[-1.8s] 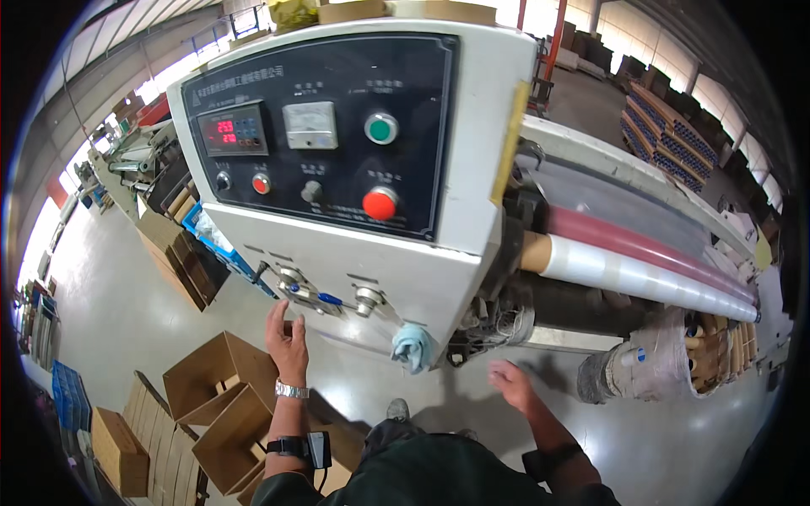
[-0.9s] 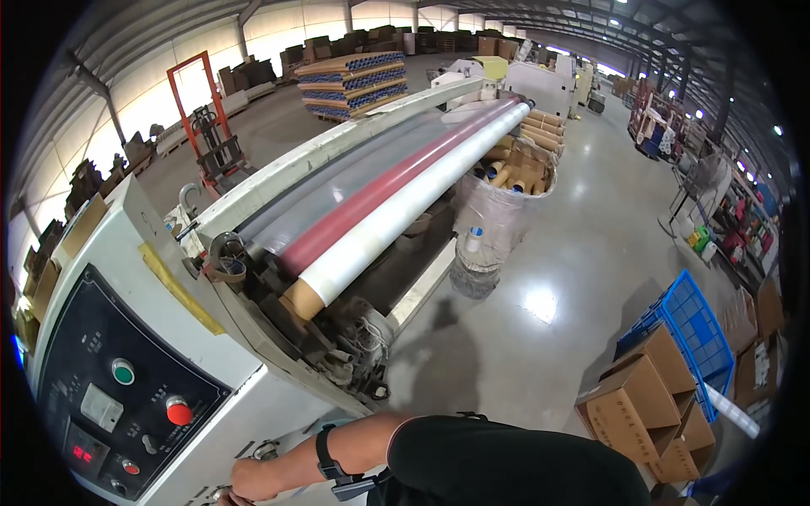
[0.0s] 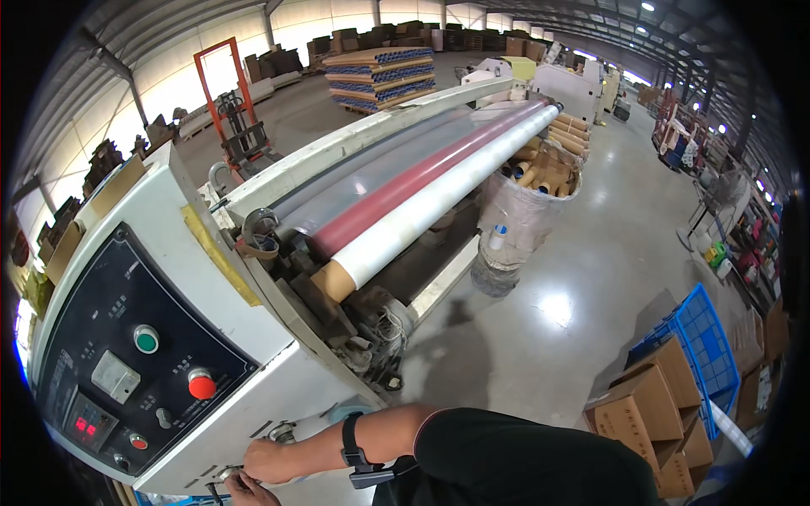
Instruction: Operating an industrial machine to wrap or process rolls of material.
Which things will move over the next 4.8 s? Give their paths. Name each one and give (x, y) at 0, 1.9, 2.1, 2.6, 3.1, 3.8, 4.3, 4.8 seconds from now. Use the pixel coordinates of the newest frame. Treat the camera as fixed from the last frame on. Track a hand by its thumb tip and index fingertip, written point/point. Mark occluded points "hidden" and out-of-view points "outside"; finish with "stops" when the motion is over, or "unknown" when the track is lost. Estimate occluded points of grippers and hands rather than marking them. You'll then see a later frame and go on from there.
white plastic film roll: (445, 190) (445, 190) (445, 190) (480, 160) (480, 172) (461, 186) (436, 214) (436, 214)
thin knife: hidden hidden hidden hidden hidden (420, 124) (356, 232) hidden
left hand: (242, 473)/(239, 475) (280, 495)/(264, 494) (362, 432)/(342, 426) (417, 242)/(405, 201) (424, 237)/(404, 208) (438, 220)/(395, 201) (318, 267)/(310, 269) (310, 274)/(308, 273)
right hand: (264, 473)/(267, 469) (367, 412)/(352, 403) (433, 371)/(420, 364) (523, 252)/(516, 246) (443, 115)/(442, 113) (427, 124)/(429, 127) (367, 221)/(358, 226) (351, 237)/(341, 240)

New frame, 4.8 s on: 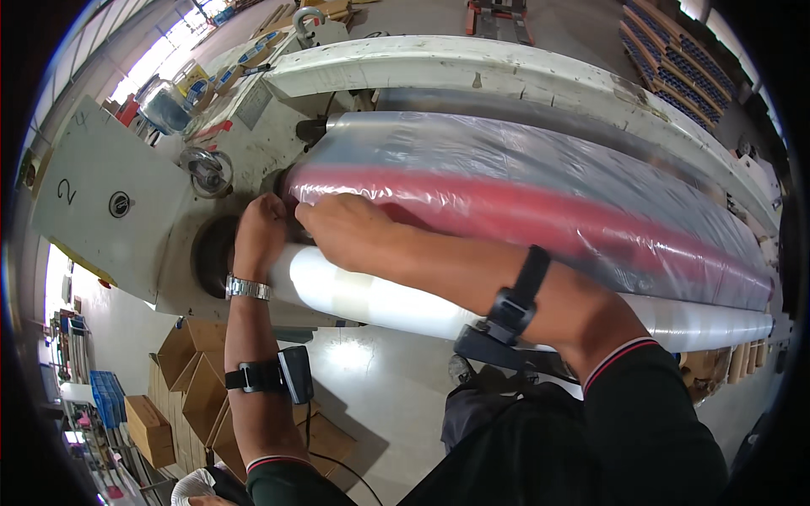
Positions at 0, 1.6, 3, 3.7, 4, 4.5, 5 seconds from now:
white plastic film roll: (468, 316) (633, 347) (727, 327) (737, 302) (734, 295) (766, 321) hidden
left hand: (278, 220)/(280, 216) (468, 283)/(456, 267) (513, 324)/(505, 296) (728, 334)/(723, 316) (732, 333)/(728, 315) (748, 334)/(742, 316) unknown
right hand: (326, 231)/(317, 221) (782, 266)/(780, 264) (692, 346)/(702, 301) (758, 351)/(766, 341) (749, 341)/(747, 324) (772, 332)/(771, 322) unknown

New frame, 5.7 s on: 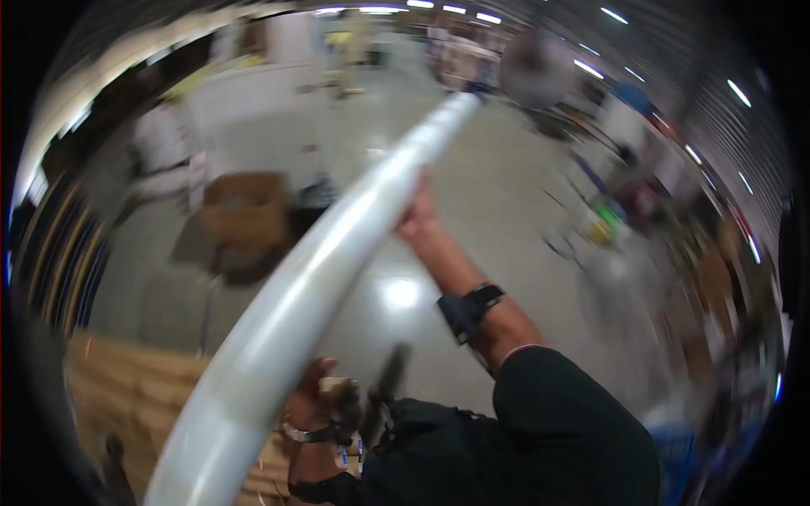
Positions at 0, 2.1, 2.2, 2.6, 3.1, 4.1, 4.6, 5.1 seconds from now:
white plastic film roll: (327, 259) (688, 467) (705, 466) hidden hidden hidden hidden hidden
long cardboard tube: hidden hidden hidden hidden (247, 495) outside (274, 459) (206, 498)
left hand: (330, 379)/(319, 350) (660, 463)/(670, 450) (659, 467)/(669, 453) (564, 467)/(551, 456) (356, 481)/(315, 493) outside outside unknown
right hand: (419, 172)/(384, 178) (684, 494)/(688, 489) (682, 492)/(683, 489) (614, 474)/(605, 478) (568, 402)/(564, 402) outside (286, 193)/(269, 210) (233, 236)/(221, 252)

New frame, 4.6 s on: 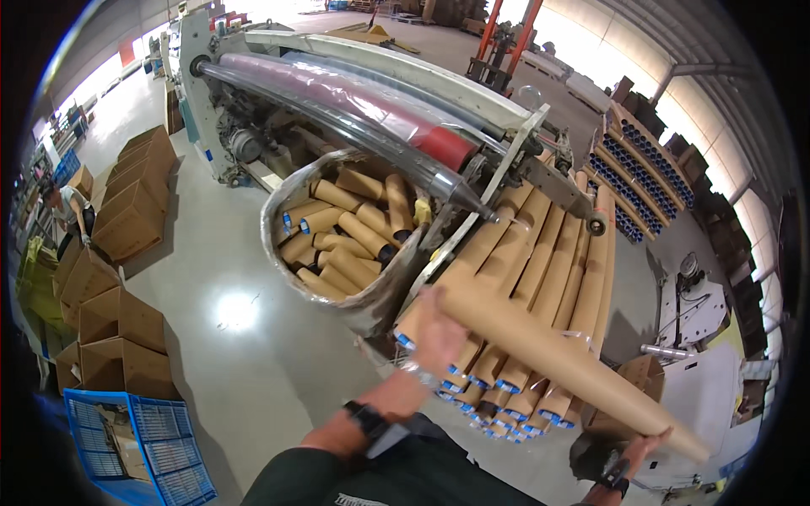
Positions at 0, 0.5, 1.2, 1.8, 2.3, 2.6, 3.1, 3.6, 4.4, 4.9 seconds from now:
long cardboard tube: (570, 364) (558, 282) (346, 121) (336, 113) (293, 99) (288, 86) (257, 87) (210, 77) (205, 66) (205, 66)
short cardboard tube with blue end: hidden hidden (362, 281) (391, 194) (541, 293) (467, 211) hidden hidden hidden hidden
left hand: (428, 289)/(455, 283) (464, 192)/(461, 194) (344, 273)/(334, 263) (387, 181)/(401, 142) (294, 119)/(299, 96) (318, 126)/(326, 100) (262, 161)/(263, 131) (189, 161)/(186, 151) (175, 88)/(167, 86) (172, 86)/(171, 88)
right hand: (670, 430)/(663, 416) (658, 386)/(652, 374) (360, 263)/(364, 247) (383, 223)/(401, 198) (533, 319)/(560, 283) (470, 232)/(482, 193) (351, 151)/(363, 122) (260, 102)/(275, 84) (254, 59)/(265, 51) (250, 68)/(264, 64)

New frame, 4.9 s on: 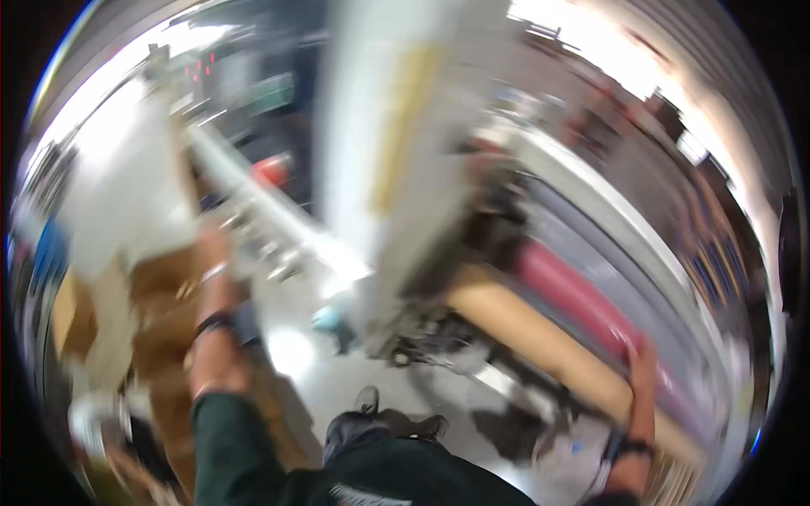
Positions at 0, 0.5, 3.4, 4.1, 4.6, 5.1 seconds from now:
right hand: (628, 342)/(643, 332) (614, 340)/(634, 327) (483, 455)/(491, 437) (473, 430)/(475, 417) (498, 462)/(495, 455) outside

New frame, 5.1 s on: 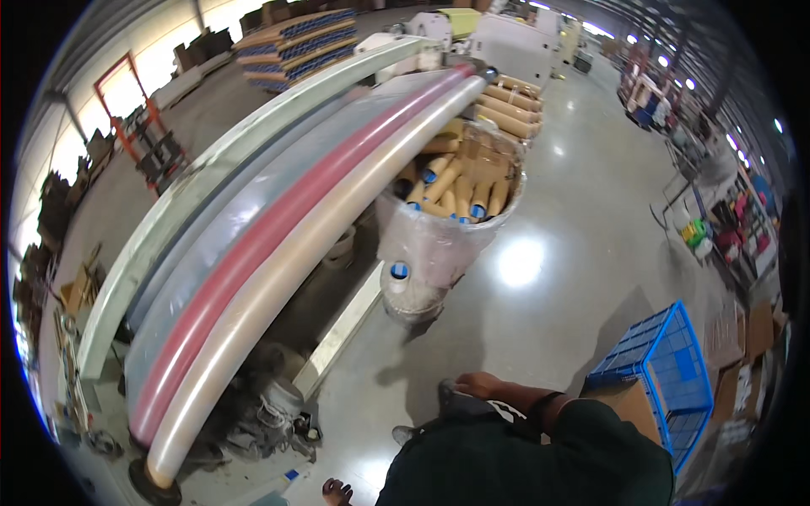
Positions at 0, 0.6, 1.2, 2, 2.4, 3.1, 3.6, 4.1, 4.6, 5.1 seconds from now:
left hand: (333, 483)/(331, 480) (422, 353)/(414, 349) (410, 330)/(404, 328) (456, 345)/(446, 348) (485, 365)/(476, 371) (589, 390)/(586, 393) (616, 474)/(602, 471) (627, 497)/(617, 494) outside unknown
right hand: (454, 390)/(455, 387) (559, 358)/(553, 365) (550, 337)/(548, 349) (524, 237)/(522, 246) (537, 260)/(533, 260) (471, 287)/(473, 287) (495, 321)/(499, 321) (497, 370)/(499, 368) (499, 416)/(498, 411) (522, 405)/(521, 399)

